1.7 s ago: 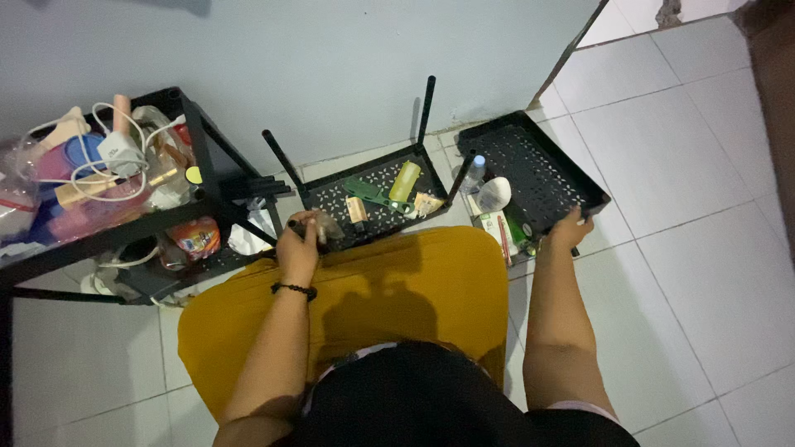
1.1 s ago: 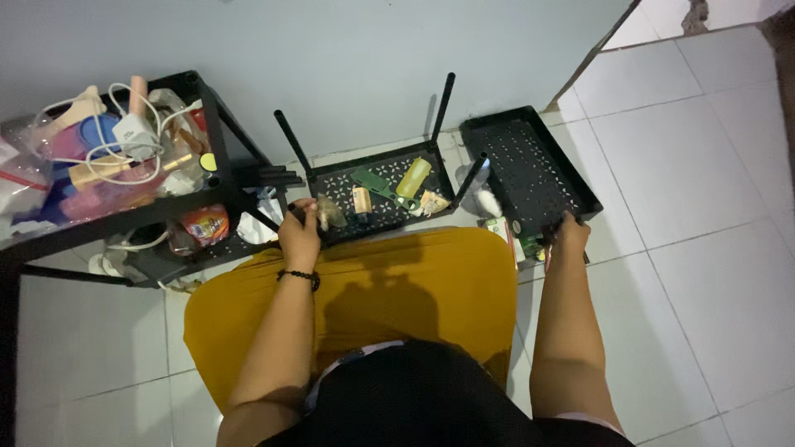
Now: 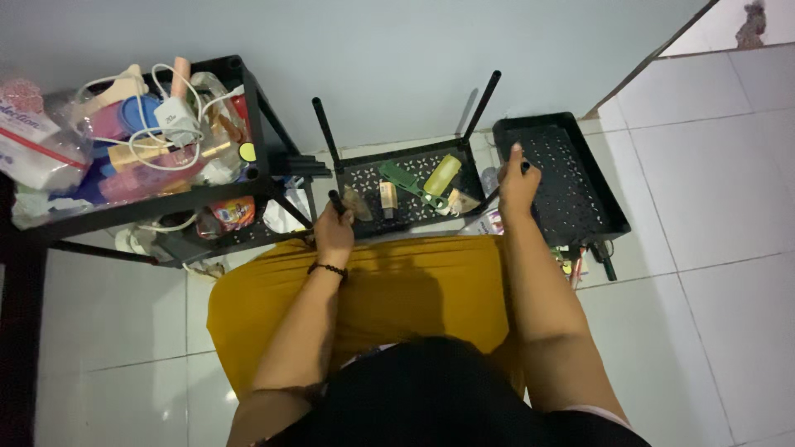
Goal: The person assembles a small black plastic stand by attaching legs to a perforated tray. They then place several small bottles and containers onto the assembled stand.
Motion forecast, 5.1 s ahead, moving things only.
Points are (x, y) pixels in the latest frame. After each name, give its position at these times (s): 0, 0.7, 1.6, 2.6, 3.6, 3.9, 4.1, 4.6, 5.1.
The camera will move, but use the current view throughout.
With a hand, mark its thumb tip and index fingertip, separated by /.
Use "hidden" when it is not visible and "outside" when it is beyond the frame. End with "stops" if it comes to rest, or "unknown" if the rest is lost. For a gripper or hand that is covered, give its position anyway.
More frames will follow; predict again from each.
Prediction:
black plastic pole: (502, 187) (500, 196) (493, 197) (561, 170) (566, 181) stops
black plastic pole: (338, 205) (334, 209) (331, 210) (330, 213) (347, 202) (345, 202) (346, 203) (358, 203) (359, 202)
left hand: (344, 214)/(343, 203) (341, 213)/(342, 205) (341, 215)/(341, 208) (341, 215)/(340, 210) (357, 209)/(353, 202) (357, 206)/(351, 200) (359, 221)/(342, 197) (372, 237)/(367, 228) (369, 232)/(365, 230)
right hand: (515, 148)/(506, 175) (526, 153)/(513, 180) (491, 164)/(496, 185) (598, 150)/(578, 166) (548, 153)/(544, 147) (375, 203)/(367, 180) (345, 208)/(339, 198) (348, 199)/(346, 203) (341, 201)/(346, 211)

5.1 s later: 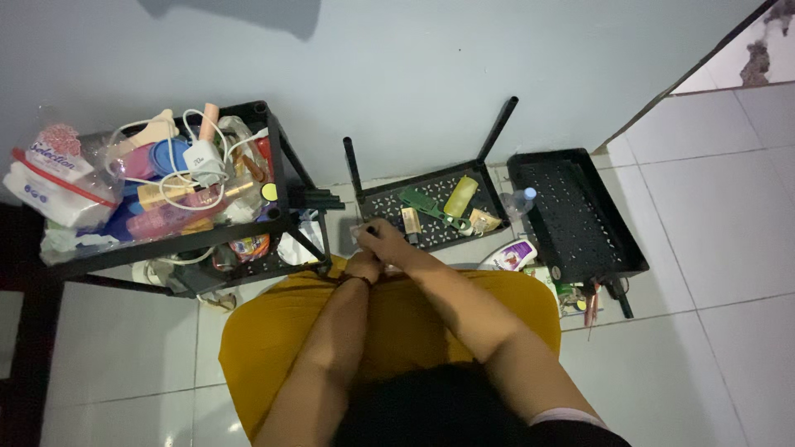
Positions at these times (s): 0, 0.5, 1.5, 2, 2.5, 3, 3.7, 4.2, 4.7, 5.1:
black plastic pole: (371, 232) (376, 245) (378, 242) (374, 248) (372, 239) (376, 237) (375, 233) (374, 236) (423, 202) (611, 203)
left hand: (381, 261)/(377, 259) (376, 232)/(369, 231) (392, 257)/(386, 252) (389, 266)/(380, 258) (387, 259)/(382, 252) (391, 272)/(388, 259) (387, 262)/(381, 252) (386, 257)/(376, 232) (374, 271)/(367, 270) (374, 267)/(364, 261)
right hand: (355, 232)/(360, 242) (362, 237)/(363, 241) (360, 237)/(365, 241) (363, 242)/(364, 240) (358, 240)/(355, 238) (359, 234)/(359, 240) (359, 229)/(355, 235) (356, 247)/(355, 246) (416, 188)/(413, 180) (649, 220)/(647, 219)

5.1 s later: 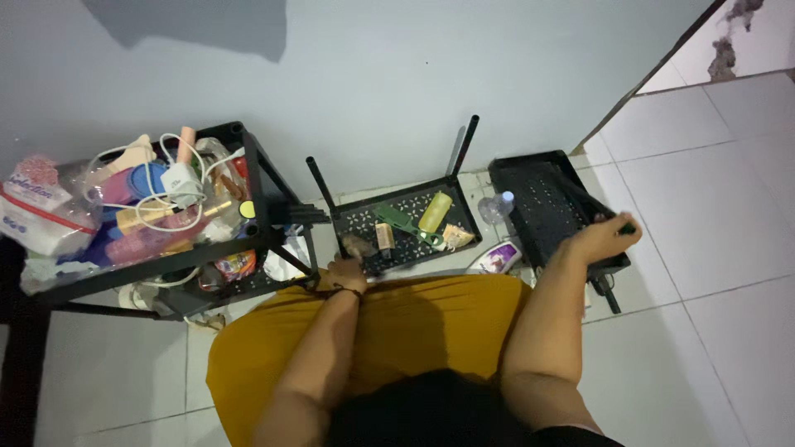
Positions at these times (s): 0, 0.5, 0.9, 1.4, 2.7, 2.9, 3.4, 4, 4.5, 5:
black plastic pole: (320, 183) (320, 183) (327, 173) (331, 158) (336, 158) (335, 158) (335, 156) (333, 161) stops
left hand: (362, 277)/(353, 271) (353, 255)/(351, 246) (342, 211)/(319, 199) (329, 185)/(324, 178) (329, 191)/(325, 181) stops
right hand: (627, 216)/(624, 215) (594, 228)/(603, 222) (481, 149)/(492, 134) (491, 137)/(472, 152) (495, 124)/(478, 151) (493, 138)/(476, 146) (482, 122)/(484, 150) (478, 123)/(478, 148) (490, 124)/(489, 144) (468, 126)/(476, 149)

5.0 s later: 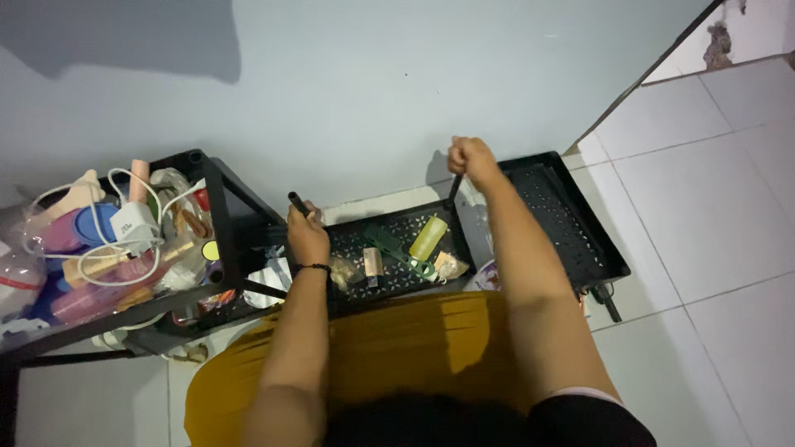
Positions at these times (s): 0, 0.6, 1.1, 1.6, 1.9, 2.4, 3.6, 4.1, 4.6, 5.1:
black plastic pole: (457, 179) (463, 177) (460, 175) (551, 181) (556, 199) (546, 211) stops
black plastic pole: (304, 211) (304, 212) (305, 210) (306, 212) (307, 212) (314, 210) (354, 192) (346, 192) stops
left hand: (309, 216)/(307, 207) (308, 216)/(308, 207) (309, 211)/(306, 206) (311, 215)/(309, 205) (312, 218)/(310, 209) (316, 222)/(314, 213) (334, 230)/(332, 215) stops
right hand: (458, 137)/(468, 161) (461, 148)/(464, 156) (471, 130)/(488, 154) (612, 195)/(623, 193) (591, 222)/(592, 215) (474, 181)/(468, 177) (347, 180)/(344, 190) (324, 179)/(336, 193) (379, 165)/(359, 199) (364, 150)/(364, 183)

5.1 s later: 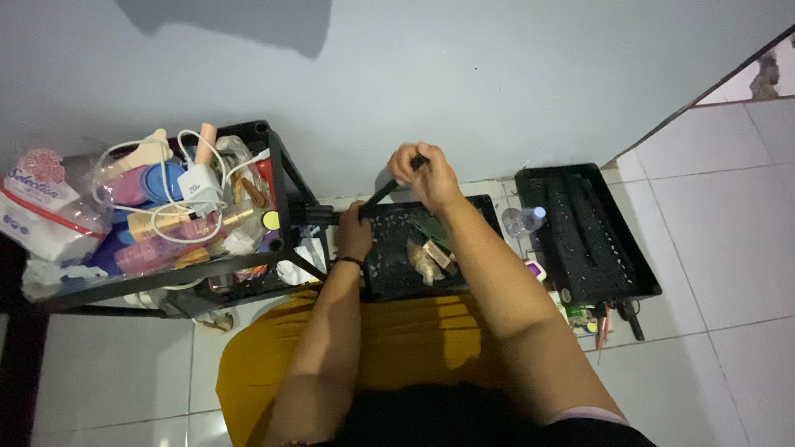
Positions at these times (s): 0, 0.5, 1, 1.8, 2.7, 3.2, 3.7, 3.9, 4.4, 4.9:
black perforated plastic tray: (431, 248) (431, 248) (430, 250) (429, 247) (427, 240) (413, 232) (416, 233) (414, 231) (421, 232) (423, 233)
black plastic pole: (391, 185) (390, 182) (390, 181) (431, 151) (591, 218) stops
green plastic comb: (434, 231) (434, 231) (434, 231) (434, 231) (434, 231) (434, 231) (434, 231) (434, 231) (463, 221) (463, 222)
small yellow bottle: (473, 232) (473, 232) (473, 232) (473, 232) (473, 232) (466, 220) (471, 216) (471, 215) (478, 217) (478, 217)
left hand: (364, 218)/(363, 205) (363, 216)/(364, 203) (362, 219)/(361, 206) (366, 215)/(358, 202) (365, 224)/(355, 204) (350, 222)/(340, 200) (358, 220)/(347, 210) (362, 222)/(344, 210) (365, 241)/(344, 216) (362, 238)/(345, 211)
right hand: (421, 140)/(413, 172) (402, 163)/(406, 156) (407, 163)/(409, 147) (497, 146)/(494, 129) (609, 253)/(623, 247) (455, 219)/(461, 207) (446, 223)/(454, 213) (458, 228)/(468, 216) (460, 225)/(458, 216) (448, 238)/(455, 218)

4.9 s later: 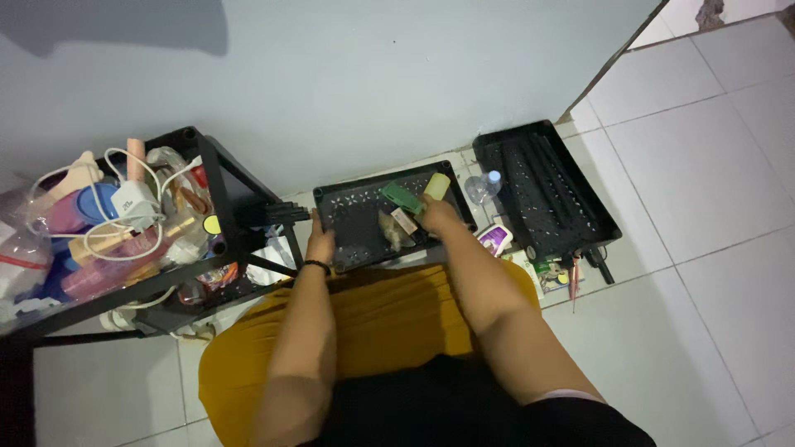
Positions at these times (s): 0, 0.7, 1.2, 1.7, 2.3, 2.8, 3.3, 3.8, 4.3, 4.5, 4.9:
green plastic comb: (406, 200) (500, 162) (616, 277) (597, 272) (580, 289) stops
crumpled clear plastic wrapper: (391, 230) (391, 230) (391, 230) (391, 237) (386, 230) (413, 213) (598, 272) (586, 291) (576, 309) stops
left hand: (332, 230)/(310, 206) (327, 240)/(316, 217) (338, 231)/(324, 205) (389, 253)/(381, 223) (379, 242)/(379, 233) (396, 224)/(390, 207) (379, 247)/(374, 232) (385, 258)/(378, 242) (383, 259)/(380, 252) (386, 260)/(384, 254) (383, 260)/(386, 259)
right hand: (418, 217)/(423, 196) (506, 190)/(502, 181) (590, 284)/(608, 280) (574, 264)/(591, 269) (404, 218)/(401, 209) (427, 208)/(420, 199) (599, 272)/(611, 269) (589, 274)/(607, 268) (436, 211)/(441, 207) (427, 212)/(421, 201) (419, 226)/(411, 219)

